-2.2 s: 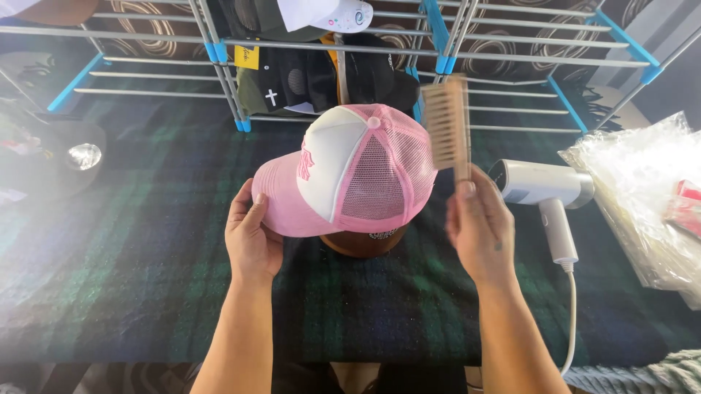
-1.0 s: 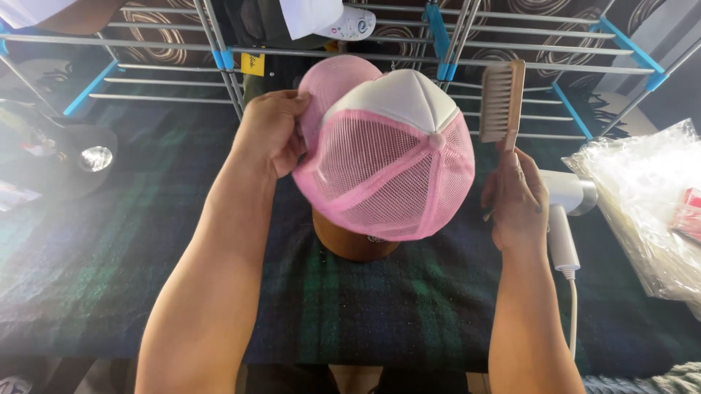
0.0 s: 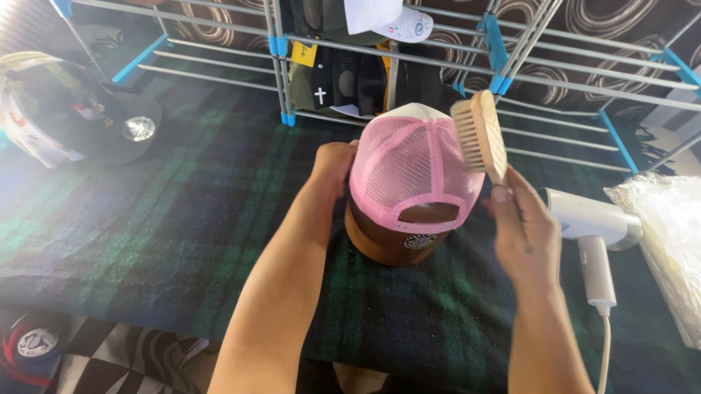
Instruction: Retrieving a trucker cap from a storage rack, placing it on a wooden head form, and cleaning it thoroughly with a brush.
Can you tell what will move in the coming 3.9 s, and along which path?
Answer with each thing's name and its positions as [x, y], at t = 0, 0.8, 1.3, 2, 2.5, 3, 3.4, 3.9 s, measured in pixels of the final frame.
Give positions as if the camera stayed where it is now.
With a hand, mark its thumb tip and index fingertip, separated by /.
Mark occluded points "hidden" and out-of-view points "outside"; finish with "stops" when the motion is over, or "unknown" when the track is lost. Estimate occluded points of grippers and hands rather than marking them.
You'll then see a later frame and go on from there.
wooden brush: [482, 140] [419, 144] [370, 257] [456, 119] [434, 233] [514, 189] [477, 232] [471, 144]
left hand: [361, 143]/[360, 149] [349, 175]/[354, 166] [349, 178]/[354, 166] [349, 173]/[355, 164] stops
right hand: [493, 189]/[500, 166] [471, 181]/[455, 146] [415, 282]/[397, 256] [501, 163]/[503, 124] [489, 269]/[478, 235] [526, 246]/[531, 227] [462, 287]/[462, 268] [507, 183]/[492, 175]

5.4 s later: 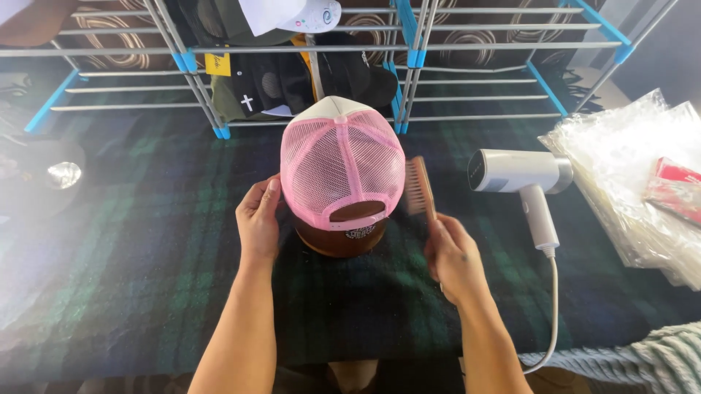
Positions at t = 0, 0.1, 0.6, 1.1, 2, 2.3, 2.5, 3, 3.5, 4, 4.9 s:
wooden brush: [419, 190] [446, 170] [408, 188] [400, 121] [415, 201] [360, 124] [275, 243] [276, 139] [269, 231] [261, 128] [323, 162]
left hand: [278, 179]/[285, 175] [278, 179]/[285, 175] [276, 179]/[285, 174] [273, 180]/[279, 178] [275, 181]/[284, 178] [277, 182]/[283, 176] [277, 182]/[285, 179] [234, 183]/[267, 171] [201, 189]/[248, 169] [211, 183]/[254, 167] [198, 190]/[238, 172]
right hand: [438, 220]/[427, 217] [452, 218]/[442, 208] [429, 240]/[425, 212] [430, 142]/[419, 144] [419, 259]/[433, 223] [398, 176]/[386, 143] [332, 269]/[306, 241] [325, 171]/[308, 139] [316, 244]/[291, 229] [322, 157]/[302, 135] [386, 205]/[359, 181]

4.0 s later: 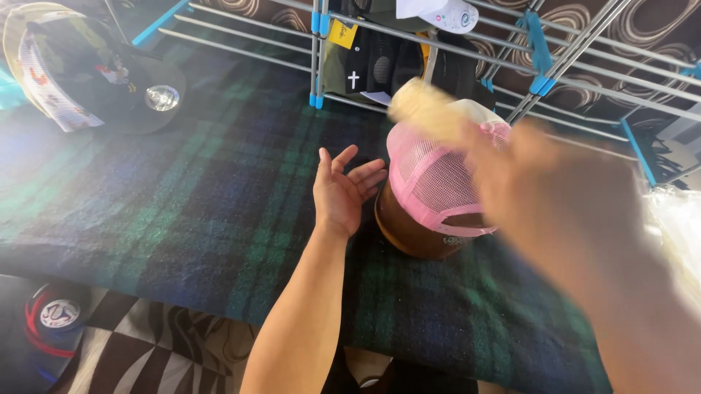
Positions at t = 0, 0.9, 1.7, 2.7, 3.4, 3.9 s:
pink and white trucker cap: [444, 170] [444, 170] [444, 170] [456, 162] [457, 170] [442, 168]
wooden brush: [432, 115] [463, 164] [494, 184] [431, 217] [534, 178] [518, 223]
left hand: [322, 151]/[358, 147] [310, 154]/[342, 147] [338, 151]/[367, 148] [384, 167]/[392, 153] [384, 166]/[387, 151] [387, 118]/[385, 125]
right hand: [489, 161]/[472, 133] [511, 223]/[505, 194] [546, 234]/[528, 216] [496, 246]/[484, 226] [547, 212]/[529, 203] [528, 255]/[514, 242]

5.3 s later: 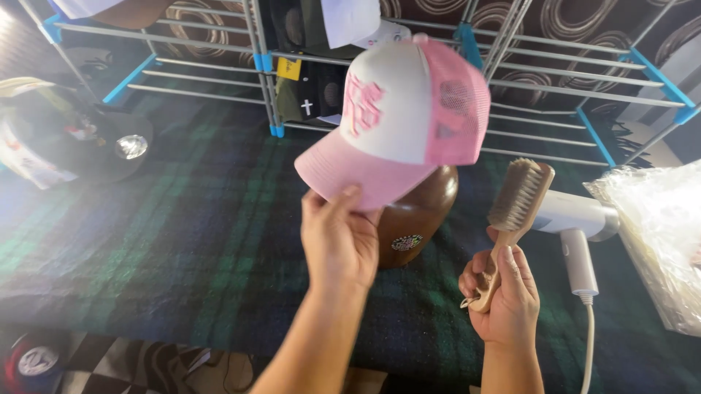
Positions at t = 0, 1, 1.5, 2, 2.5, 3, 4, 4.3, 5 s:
pink and white trucker cap: [396, 120] [407, 124] [403, 149] [399, 210] stops
wooden brush: [518, 205] [516, 149] [505, 162] [484, 227] [554, 115] [460, 120] [430, 144] [380, 203] [370, 198]
left hand: [355, 188]/[332, 175] [355, 176]/[348, 169] [347, 192]/[350, 180] [343, 254]/[344, 244] [352, 139]/[355, 113] [350, 143]/[360, 151] [338, 168]/[346, 155] [337, 173]/[347, 159] [337, 175]/[346, 161]
right hand: [506, 249]/[487, 231] [482, 169]/[475, 176] [469, 205]/[475, 199] [452, 266]/[458, 261] [500, 160]/[516, 159] [450, 160]/[456, 162] [482, 189]/[473, 151] [450, 245]/[423, 221] [437, 242]/[407, 206]

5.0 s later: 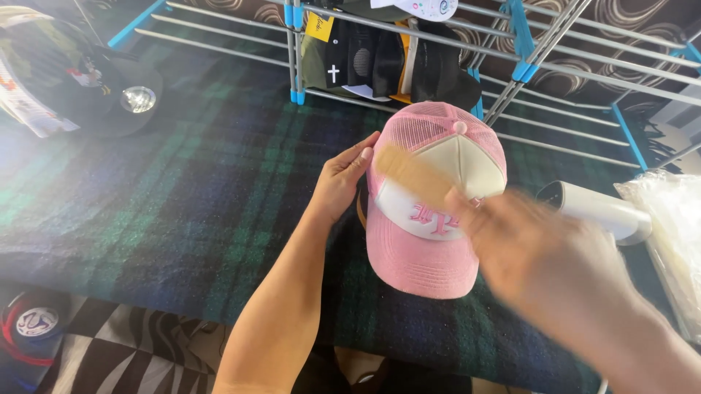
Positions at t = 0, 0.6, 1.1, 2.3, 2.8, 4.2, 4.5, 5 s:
wooden brush: [416, 178] [399, 217] [446, 191] [391, 295] [384, 323] [465, 295] [469, 292] [504, 261]
right hand: [488, 234]/[459, 192] [482, 256]/[436, 234] [512, 243]/[493, 205] [455, 317]/[430, 303] [452, 336]/[414, 317] [494, 341]/[492, 322] [498, 345]/[498, 325] [520, 318]/[521, 295]

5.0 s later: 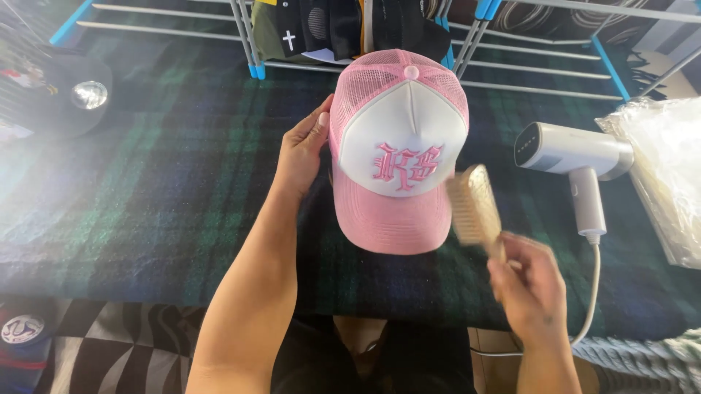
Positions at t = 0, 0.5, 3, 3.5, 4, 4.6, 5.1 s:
wooden brush: [478, 210] [434, 125] hidden hidden [520, 169] [496, 113] [464, 165]
left hand: [327, 116]/[333, 97] [324, 180]/[323, 161] unknown
right hand: [497, 264]/[498, 241] [476, 184]/[470, 157] unknown

